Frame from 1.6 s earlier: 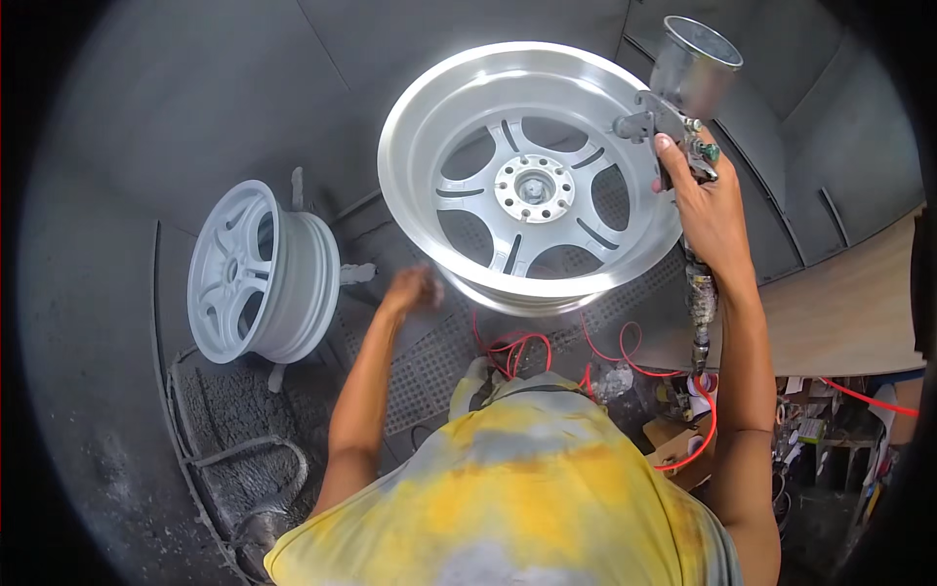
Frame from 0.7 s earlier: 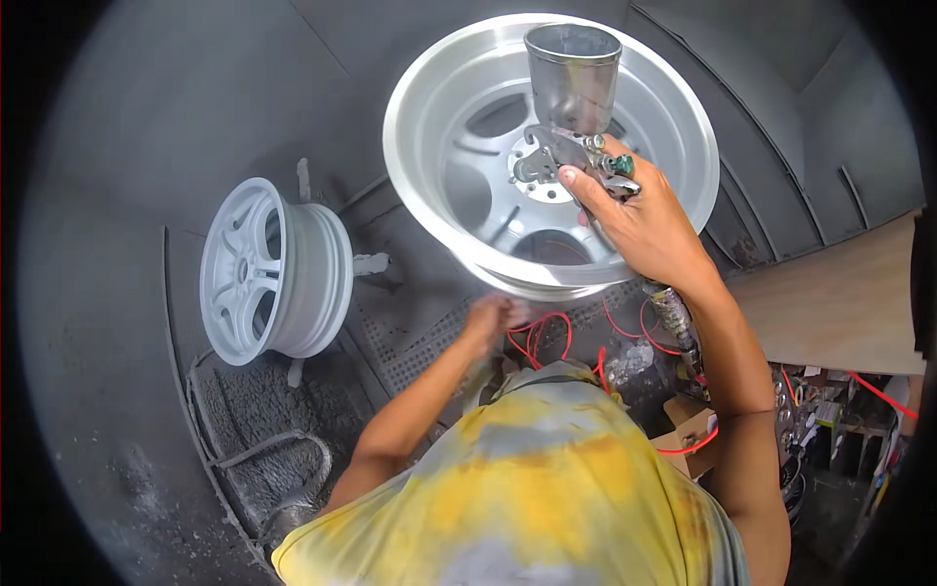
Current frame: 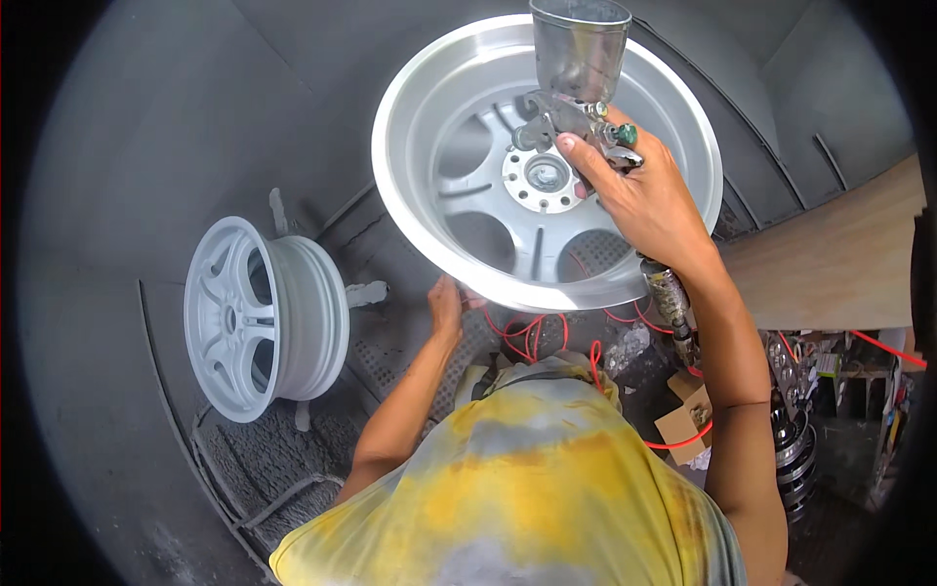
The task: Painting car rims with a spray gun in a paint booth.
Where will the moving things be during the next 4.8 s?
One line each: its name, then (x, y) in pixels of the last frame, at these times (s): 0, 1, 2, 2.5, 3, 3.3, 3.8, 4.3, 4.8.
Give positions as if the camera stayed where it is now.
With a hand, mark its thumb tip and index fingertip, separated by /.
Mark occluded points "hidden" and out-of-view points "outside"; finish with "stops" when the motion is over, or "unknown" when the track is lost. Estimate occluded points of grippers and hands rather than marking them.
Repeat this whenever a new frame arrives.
metal spray gun with paint cup: (577, 117) (632, 157) (565, 180) (562, 174) (565, 170) (559, 171) (574, 164) (578, 167) (586, 153)
silver-white five-spoke car rim: (545, 170) (482, 193) (490, 194) (506, 193) (518, 184) (516, 183) (529, 190) stops
left hand: (450, 271)/(466, 275) (437, 302)/(457, 305) (401, 288)/(411, 292) (508, 339)/(520, 349) (470, 307)/(477, 311) (455, 304)/(469, 309) (509, 326)/(516, 334) (456, 287)/(466, 291) (415, 253)/(427, 254)
right hand: (569, 142)/(573, 143) (631, 180)/(635, 187) (568, 213)/(561, 207) (561, 204)/(563, 202) (564, 196)/(571, 196) (560, 199)/(568, 201) (567, 187)/(572, 190) (576, 195)/(573, 186) (581, 182)/(573, 174)

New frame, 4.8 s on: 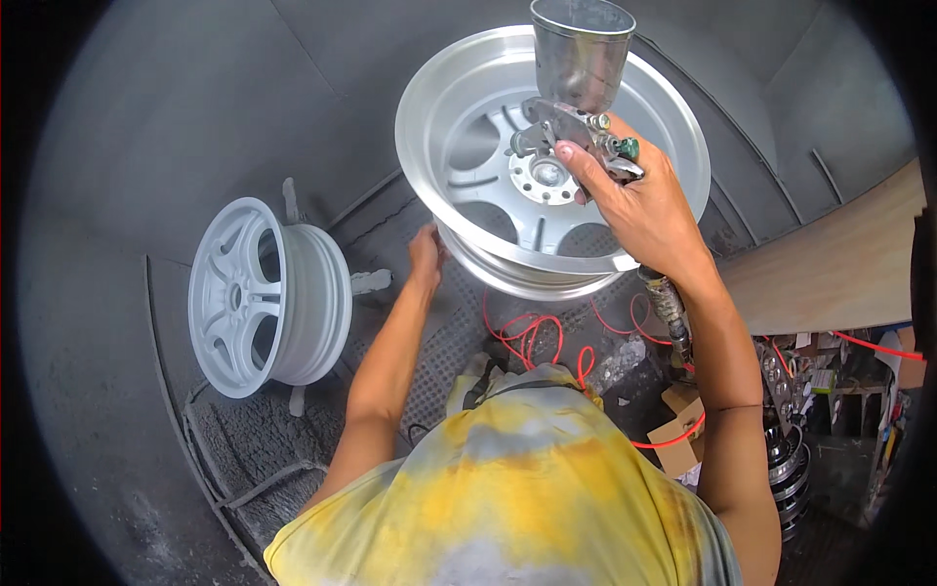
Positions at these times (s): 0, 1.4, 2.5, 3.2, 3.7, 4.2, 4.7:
metal spray gun with paint cup: (577, 126) (559, 101) (570, 80) outside (764, 19) (872, 168) (866, 302)
silver-white five-spoke car rim: (548, 170) (553, 169) (551, 160) (562, 159) (551, 154) (558, 141) (549, 128)
left hand: (432, 227)/(444, 228) (433, 232)/(446, 233) (510, 297)/(521, 299) (500, 275)/(509, 272) (484, 265)/(495, 263) (481, 236)/(487, 233) (504, 347)/(503, 351)
right hand: (570, 153)/(567, 146) (549, 130)/(557, 131) (562, 116)/(578, 117) (548, 7)/(583, 35) (756, 1)/(766, 45) (863, 167)/(857, 203) (856, 329)/(844, 337)

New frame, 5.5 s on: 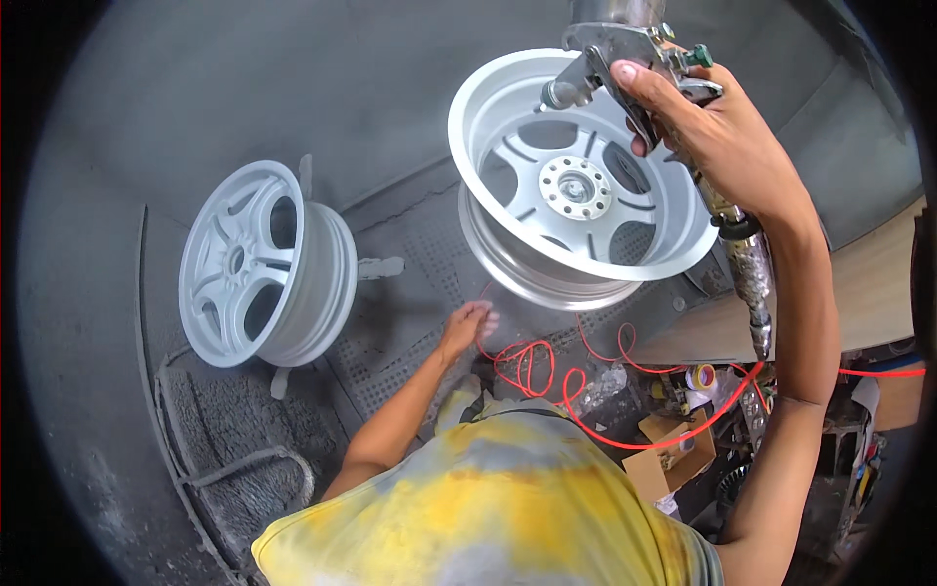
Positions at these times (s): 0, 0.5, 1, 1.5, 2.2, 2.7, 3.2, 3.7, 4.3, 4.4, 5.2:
metal spray gun with paint cup: (624, 53) (691, 133) (795, 164) (778, 320) (688, 374) (683, 378) (693, 369) (719, 362) (686, 380) (692, 380) (710, 372)
silver-white five-spoke car rim: (577, 183) (580, 186) (574, 188) (575, 190) (535, 183) (541, 187) (535, 184) (526, 182) (508, 187) (503, 189) (700, 202)
left hand: (486, 310)/(492, 312) (517, 296)/(526, 296) (589, 306)/(594, 301) (501, 294)/(511, 293) (392, 103)/(395, 135) (413, 89)/(408, 129) (414, 77)/(398, 118) (410, 80)/(382, 118) (494, 46)/(462, 56) (525, 42)/(496, 43) (701, 285)/(641, 269)
right hand: (624, 72)/(640, 110) (690, 158)/(686, 178) (786, 170)/(774, 183) (768, 340)/(763, 334) (676, 393)/(683, 382) (670, 398)/(679, 385) (685, 388)/(687, 378) (705, 377)/(711, 367) (688, 402)/(674, 391) (695, 401)/(681, 391) (703, 386)/(696, 376)

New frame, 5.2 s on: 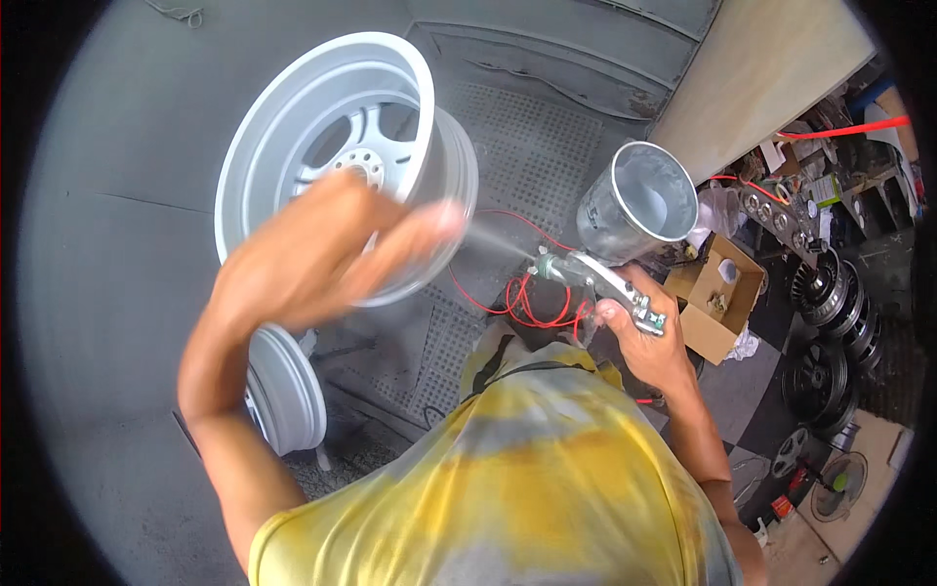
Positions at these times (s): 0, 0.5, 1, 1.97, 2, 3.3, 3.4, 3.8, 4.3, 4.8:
metal spray gun with paint cup: (612, 270) (593, 310) (547, 306) (590, 251) (589, 249) (555, 204) (561, 194) (410, 437) (378, 566) (409, 583)
silver-white five-spoke car rim: (351, 161) (330, 205) (340, 206) (336, 192) (337, 191) (326, 198) stops
left hand: (453, 239)/(380, 269) (485, 389)/(489, 408) (460, 349)/(476, 356) (386, 313)/(411, 296) (379, 313)/(405, 293) (399, 332)/(435, 321) (454, 335)/(486, 334) (588, 360)/(560, 335) (430, 562)/(436, 558) (437, 582)/(447, 576)
right hand: (601, 303)/(601, 278) (609, 296)/(617, 269) (554, 313)/(559, 291) (582, 261)/(590, 249) (581, 260)/(590, 248) (601, 208)/(595, 204) (604, 191)/(602, 182) (456, 401)/(437, 378) (479, 534)/(458, 530) (608, 338)/(605, 330)

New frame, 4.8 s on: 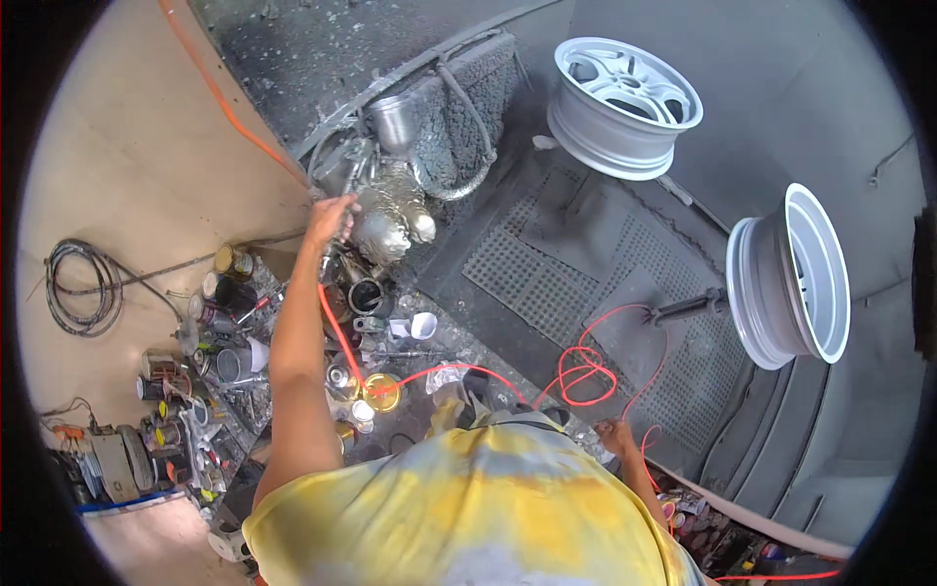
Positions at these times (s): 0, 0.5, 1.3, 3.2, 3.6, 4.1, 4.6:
metal spray gun with paint cup: (363, 158) (275, 131) stops
silver-white five-spoke car rim: (788, 278) (788, 278) (788, 278) (775, 300) (739, 265) (750, 294) (737, 297)
left hand: (354, 196)/(356, 211) (319, 220)/(300, 219) (712, 373)/(692, 395) (658, 246)/(658, 264) (641, 183)/(637, 196) (636, 213)/(631, 229) (668, 232)/(658, 246)
right hand: (593, 432)/(596, 429) (597, 446)/(596, 449) (825, 410)/(821, 407) (794, 425)/(783, 424) (744, 361)/(739, 353) (765, 399)/(760, 397) (673, 463)/(670, 456)

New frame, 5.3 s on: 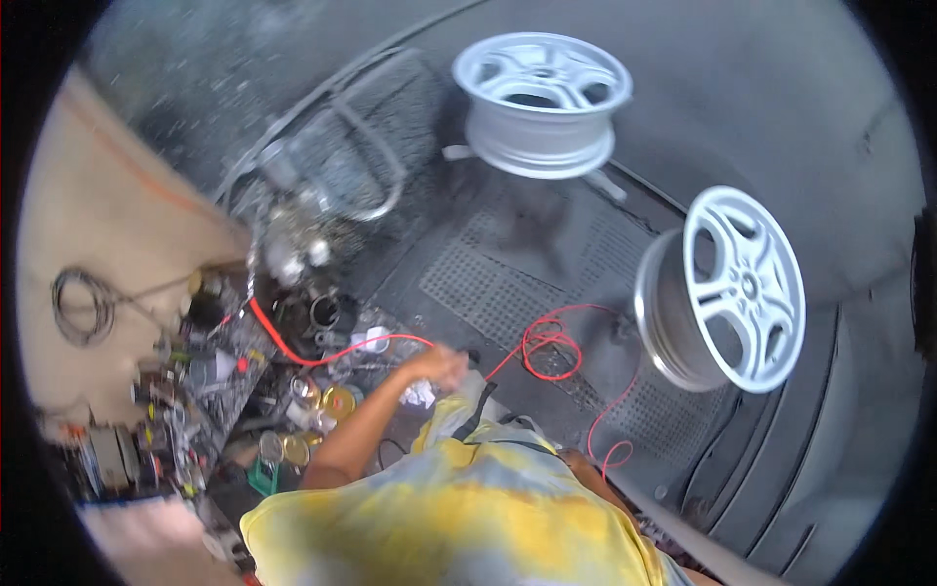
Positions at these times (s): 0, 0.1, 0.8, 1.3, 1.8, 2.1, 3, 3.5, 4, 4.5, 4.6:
metal spray gun with paint cup: (266, 188) (266, 188) (282, 186) (411, 224) (649, 328) (554, 358) (297, 505) (341, 438) (377, 394) (387, 376) (386, 374)
red air hose: (549, 349) (549, 349) (549, 349) (549, 349) (549, 349) (549, 349) (446, 421) (480, 407) stops
white paper paint strainer: (375, 338) (375, 338) (375, 338) (375, 338) (375, 338) (375, 338) (375, 338) (375, 338) (371, 333) (359, 345) (356, 355)
left hand: (460, 365)/(455, 369) (411, 294)/(408, 302) (280, 223)/(269, 219) (390, 268)/(379, 250) (591, 400)/(597, 355) (536, 403)/(540, 381) (299, 500)/(310, 491) (348, 438)/(357, 435) (384, 396)/(392, 395) (394, 379)/(402, 379) (394, 378)/(401, 376)
right hand: (557, 459)/(552, 455) (558, 440)/(550, 438) (442, 320)/(444, 324) (396, 274)/(429, 234) (604, 359)/(640, 333) (537, 392)/(549, 358) (431, 457)/(425, 449) (427, 358)/(428, 356) (386, 327)/(385, 322) (378, 333)/(375, 331) (377, 342)/(374, 340)

